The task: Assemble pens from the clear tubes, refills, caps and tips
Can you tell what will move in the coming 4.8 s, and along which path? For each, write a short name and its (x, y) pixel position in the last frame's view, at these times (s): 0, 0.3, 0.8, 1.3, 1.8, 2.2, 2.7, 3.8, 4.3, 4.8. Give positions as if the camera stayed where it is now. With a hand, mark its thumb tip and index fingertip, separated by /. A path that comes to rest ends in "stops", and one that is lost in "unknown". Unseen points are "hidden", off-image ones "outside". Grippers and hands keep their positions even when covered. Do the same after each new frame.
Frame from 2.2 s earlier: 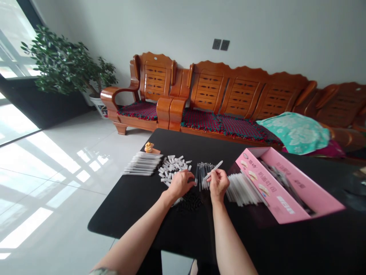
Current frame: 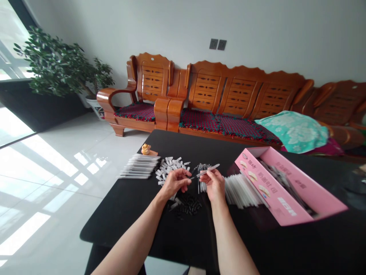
thin pen refill: (195, 176) (210, 171) hidden hidden hidden hidden hidden hidden hidden hidden
small black pen tip: hidden hidden (190, 191) (190, 177) stops
left hand: (193, 180)/(191, 177) (190, 177)/(190, 175) (189, 191)/(192, 192) (191, 178)/(189, 176) (192, 178)/(189, 177) (192, 179)/(189, 177) (191, 176)/(188, 183) (191, 177)/(188, 176) (191, 177)/(189, 173) (189, 175)/(189, 176)

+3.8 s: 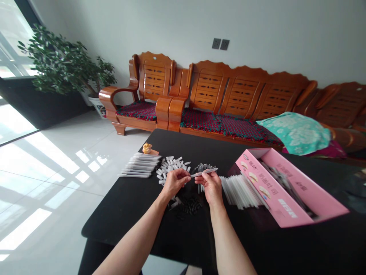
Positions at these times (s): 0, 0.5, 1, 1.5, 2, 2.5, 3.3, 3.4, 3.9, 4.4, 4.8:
clear pen tube: (204, 173) (204, 173) (204, 173) (204, 172) (204, 172) (207, 172) (206, 172) (205, 172) (207, 173) (199, 179) (207, 172)
left hand: (192, 177)/(189, 176) (192, 177)/(189, 172) (190, 174)/(189, 176) (190, 174)/(188, 182) (190, 176)/(188, 181) (177, 171)/(178, 171) (183, 179)/(186, 172) (183, 178)/(186, 174) (186, 172)/(184, 172) (182, 168)/(183, 168) (183, 168)/(182, 170)
right hand: (203, 173)/(205, 172) (203, 173)/(206, 172) (203, 173)/(205, 172) (203, 173)/(205, 172) (203, 173)/(205, 172) (206, 173)/(208, 172) (205, 173)/(206, 172) (205, 173)/(206, 171) (205, 173)/(207, 172) (201, 176)/(200, 164) (206, 173)/(204, 169)

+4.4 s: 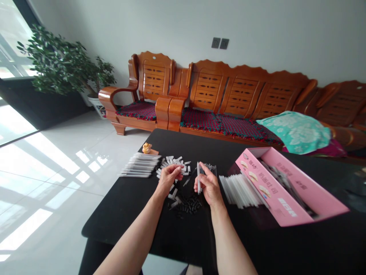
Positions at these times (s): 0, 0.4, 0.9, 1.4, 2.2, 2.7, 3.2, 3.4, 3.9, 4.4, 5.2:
clear pen tube: (199, 178) (207, 172) (203, 175) (202, 175) (201, 177) (151, 156) (144, 160) (144, 159) (144, 159) hidden hidden
translucent pen cap: (181, 169) (181, 168) (186, 173) (188, 174) hidden hidden hidden hidden hidden hidden hidden
left hand: (182, 167)/(183, 167) (182, 168)/(182, 169) (185, 170)/(184, 172) (188, 171)/(187, 178) (195, 178)/(196, 180) (137, 157)/(140, 154) (128, 158)/(128, 157) (130, 159)/(128, 156) (129, 160)/(128, 157) (171, 164)/(173, 161) (188, 183)/(186, 183)
right hand: (200, 175)/(200, 163) (206, 173)/(204, 169) (203, 172)/(198, 171) (202, 174)/(198, 172) (206, 172)/(203, 173) (208, 171)/(204, 167) (208, 171)/(204, 167) (210, 171)/(206, 166) (226, 172)/(225, 169) unknown

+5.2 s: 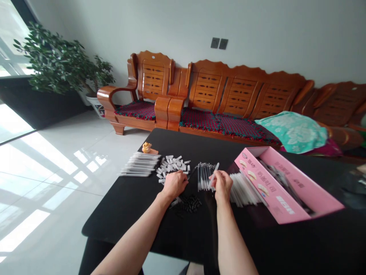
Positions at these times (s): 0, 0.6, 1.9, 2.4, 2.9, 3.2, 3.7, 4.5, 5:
clear pen tube: (214, 175) (218, 169) (213, 170) (213, 170) (205, 172) stops
thin pen refill: (192, 172) (188, 170) (211, 171) hidden hidden hidden hidden hidden hidden
small black pen tip: hidden hidden hidden (182, 186) (188, 172) stops
left hand: (187, 182)/(185, 182) (181, 171)/(181, 172) (184, 170)/(183, 173) (181, 186)/(184, 186) (187, 172)/(188, 172) (188, 173)/(187, 173) (189, 173)/(188, 173) stops
right hand: (216, 170)/(215, 173) (219, 170)/(221, 169) (215, 171)/(216, 169) (216, 171)/(216, 170) (208, 172)/(210, 170) (206, 172)/(208, 170) stops

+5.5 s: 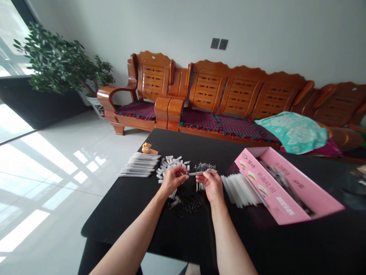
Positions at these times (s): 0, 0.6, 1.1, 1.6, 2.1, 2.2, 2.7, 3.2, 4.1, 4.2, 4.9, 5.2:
small black pen tip: (188, 174) (188, 174) (188, 176) (189, 177) (207, 194) (209, 194) hidden hidden hidden hidden hidden hidden
left hand: (190, 175)/(187, 173) (188, 172)/(187, 177) (189, 174)/(187, 179) (185, 170)/(184, 172) (182, 172)/(184, 171) (184, 174)/(187, 173) (184, 170)/(187, 167) (184, 170)/(182, 168) (189, 176)/(187, 174) (189, 174)/(189, 173) (194, 176)/(192, 181) (196, 179)/(195, 183)
right hand: (204, 173)/(208, 172) (204, 173)/(207, 171) (204, 172)/(207, 171) (206, 173)/(208, 171) (205, 174)/(203, 167) (204, 174)/(201, 172) (206, 173)/(204, 169) (204, 172)/(201, 171) (203, 173)/(200, 172) (203, 173)/(200, 172) (206, 172)/(203, 173) (206, 172)/(204, 174)

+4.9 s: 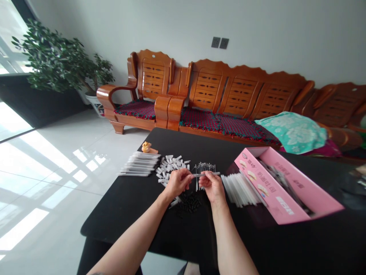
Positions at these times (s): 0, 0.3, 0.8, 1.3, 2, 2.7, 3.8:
clear pen tube: (204, 175) (202, 176) (202, 176) (147, 155) (143, 160) hidden hidden
left hand: (194, 176)/(192, 181) (196, 179)/(195, 183) (197, 178)/(195, 182) (138, 155)/(140, 154) (125, 159)/(123, 158) (134, 158)/(134, 155) (182, 178)/(181, 179)
right hand: (206, 172)/(203, 172) (206, 172)/(204, 174) (205, 171)/(204, 174) (208, 170)/(204, 167) (221, 169)/(218, 167) unknown

